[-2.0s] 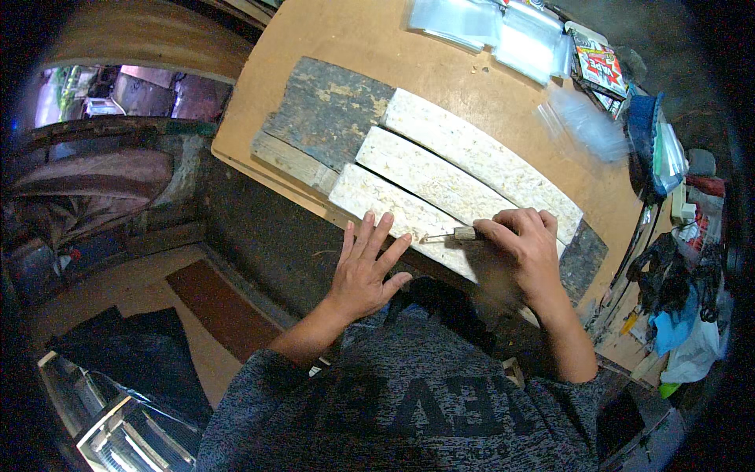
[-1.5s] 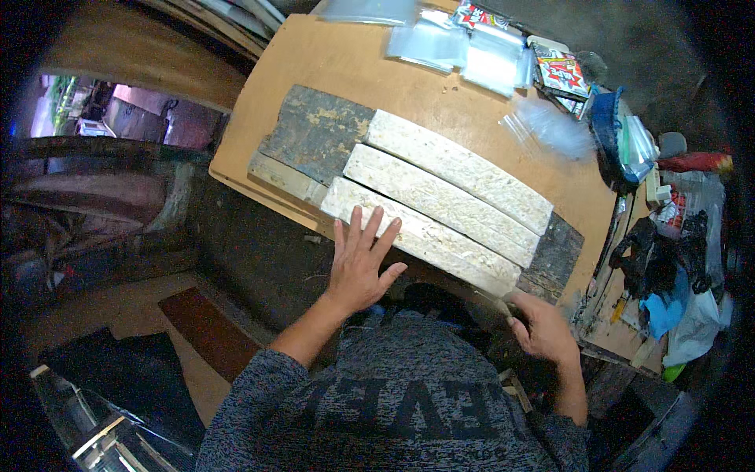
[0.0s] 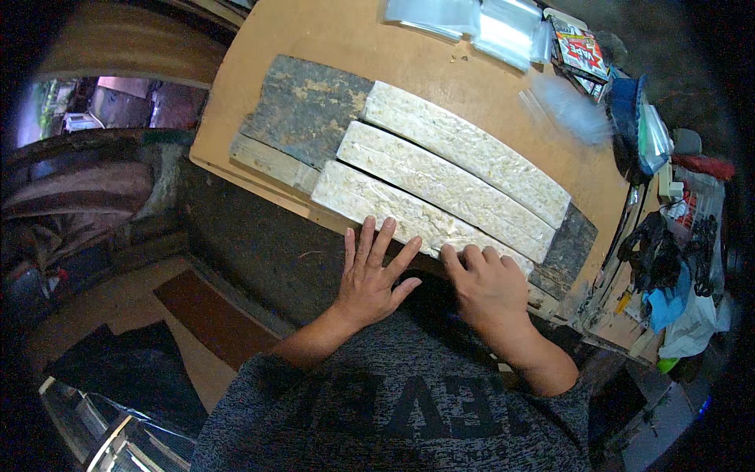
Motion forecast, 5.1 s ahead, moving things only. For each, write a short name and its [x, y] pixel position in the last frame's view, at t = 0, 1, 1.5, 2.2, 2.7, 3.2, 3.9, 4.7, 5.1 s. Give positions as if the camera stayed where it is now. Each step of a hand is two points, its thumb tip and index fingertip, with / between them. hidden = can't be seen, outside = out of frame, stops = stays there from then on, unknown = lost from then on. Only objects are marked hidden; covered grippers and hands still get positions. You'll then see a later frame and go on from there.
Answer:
long white wrapped tempeh block: [447, 188] [454, 182] [453, 182] [461, 218] [403, 274] [420, 216] [424, 214] [431, 220] [431, 220]
long white wrapped tempeh block: [423, 225] [423, 225] [423, 225] [423, 225] [423, 225] [423, 225] [423, 225] [457, 185] [457, 187]
left hand: [415, 283]/[420, 242] [366, 159]/[342, 123] [360, 153]/[339, 122] [391, 181]/[453, 176] [317, 246]/[350, 222] [347, 190]/[367, 173] [346, 203]/[342, 197] [358, 141]/[338, 121] [376, 113]/[363, 94]
right hand: [460, 276]/[450, 249] [537, 228]/[533, 233] [538, 225]/[536, 234] [520, 303]/[544, 275] [489, 332]/[494, 296] [503, 272]/[508, 242] [508, 265]/[519, 251] [537, 237]/[545, 231] [547, 207]/[555, 203]

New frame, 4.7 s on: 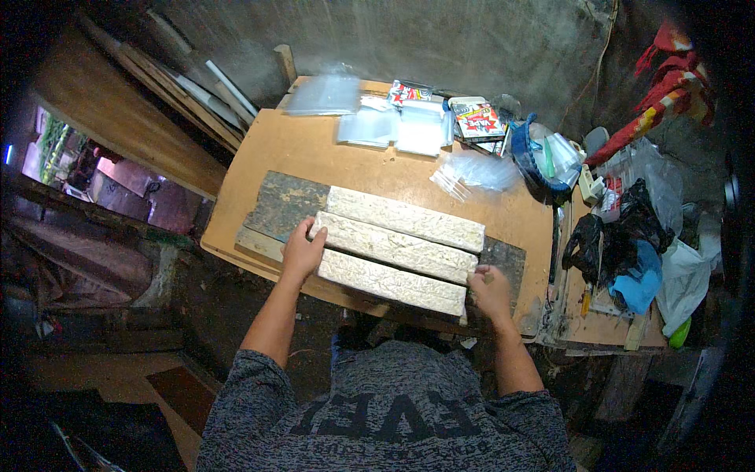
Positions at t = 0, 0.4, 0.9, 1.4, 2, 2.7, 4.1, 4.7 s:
wooden-handled awl: hidden hidden hidden [468, 289] [477, 280] [505, 211] [505, 190] [505, 190]
left hand: [324, 230]/[310, 219] [334, 209]/[325, 198] [326, 212]/[317, 201] [329, 246]/[319, 223] [327, 271]/[318, 248] [302, 310]/[284, 291] [328, 297]/[344, 295] [311, 280]/[352, 274]
right hand: [471, 273]/[480, 268] [474, 248]/[483, 244] [474, 256]/[484, 253] [456, 287]/[465, 272] [466, 286]/[477, 270] [506, 217]/[507, 205] [512, 295]/[511, 299] [513, 294]/[504, 298]

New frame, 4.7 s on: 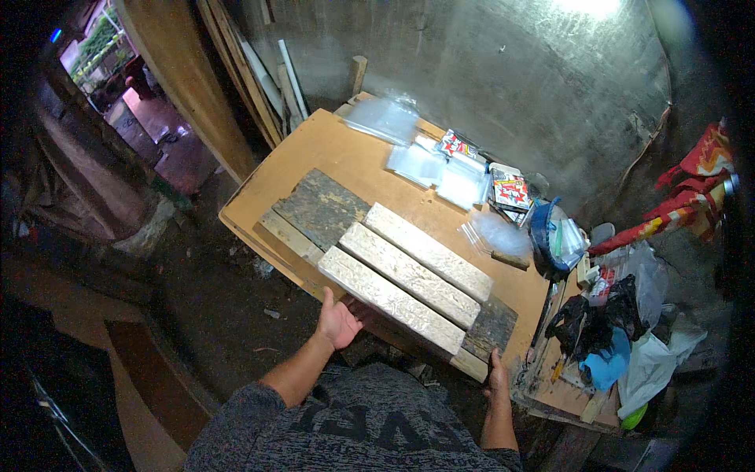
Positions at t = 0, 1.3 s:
long white wrapped tempeh block: [409, 274] [388, 269]
long white wrapped tempeh block: [429, 250] [390, 241]
dark worn wooden board: [388, 270] [369, 284]
left hand: [324, 285]/[362, 291] [292, 324]/[321, 298]
right hand: [497, 349]/[486, 351] [497, 298]/[491, 304]

